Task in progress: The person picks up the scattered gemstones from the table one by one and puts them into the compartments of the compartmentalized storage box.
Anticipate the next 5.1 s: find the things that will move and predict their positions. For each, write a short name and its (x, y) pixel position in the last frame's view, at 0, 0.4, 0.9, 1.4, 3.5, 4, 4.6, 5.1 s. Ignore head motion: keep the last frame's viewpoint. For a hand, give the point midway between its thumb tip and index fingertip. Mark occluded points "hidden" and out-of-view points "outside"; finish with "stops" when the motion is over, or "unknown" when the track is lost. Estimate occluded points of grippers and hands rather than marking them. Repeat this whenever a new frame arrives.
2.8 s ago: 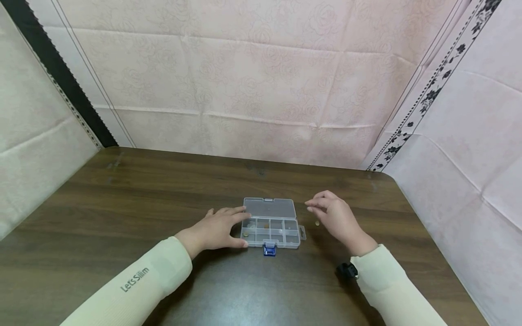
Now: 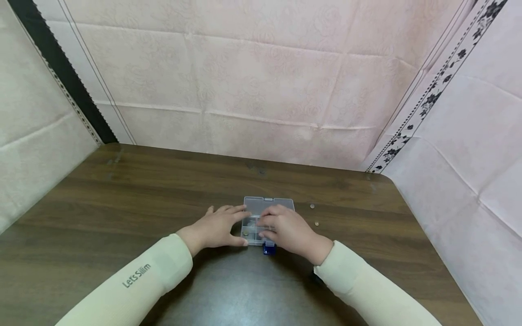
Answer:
right hand: (256, 231) (255, 222) (270, 217) (288, 214) (312, 222) (312, 223) (311, 224) (310, 216)

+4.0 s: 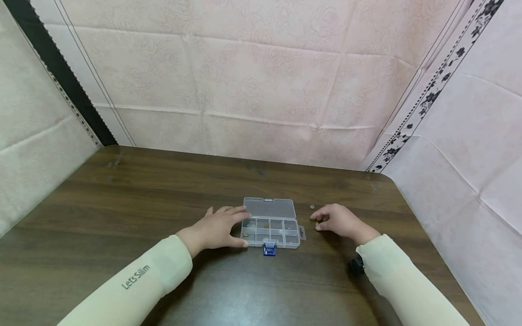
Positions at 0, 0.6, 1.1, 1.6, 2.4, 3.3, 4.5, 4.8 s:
small yellow gemstone: (316, 224) (316, 223) (312, 217) (308, 213) (295, 218) (272, 227) hidden hidden
right hand: (311, 223) (311, 224) (310, 217) (306, 214) (292, 220) (269, 230) (258, 236) (256, 233)

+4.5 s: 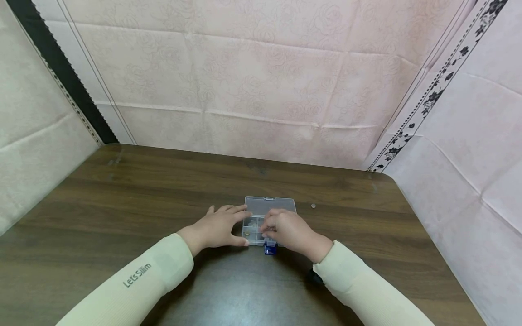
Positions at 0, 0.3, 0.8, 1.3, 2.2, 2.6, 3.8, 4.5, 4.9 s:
right hand: (259, 235) (257, 232) (259, 223) (273, 210) (293, 200) (301, 197) (309, 201) (308, 205) (309, 205)

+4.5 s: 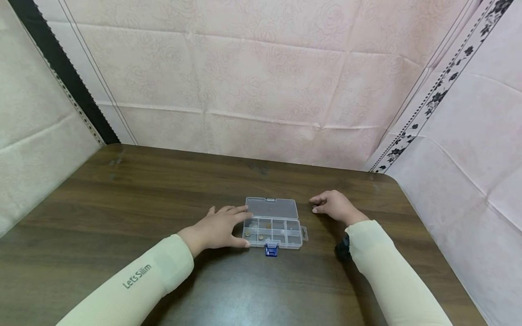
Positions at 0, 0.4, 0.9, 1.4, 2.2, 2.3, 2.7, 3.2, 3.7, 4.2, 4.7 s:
small grayish gemstone: (314, 206) (313, 206) (312, 206) (307, 200) (302, 204) (301, 206) (298, 212) (291, 219) (288, 224) (283, 228) hidden
right hand: (310, 206) (310, 207) (309, 206) (306, 201) (300, 206) (299, 207) (296, 214) (290, 221) (287, 226) (283, 231) unknown

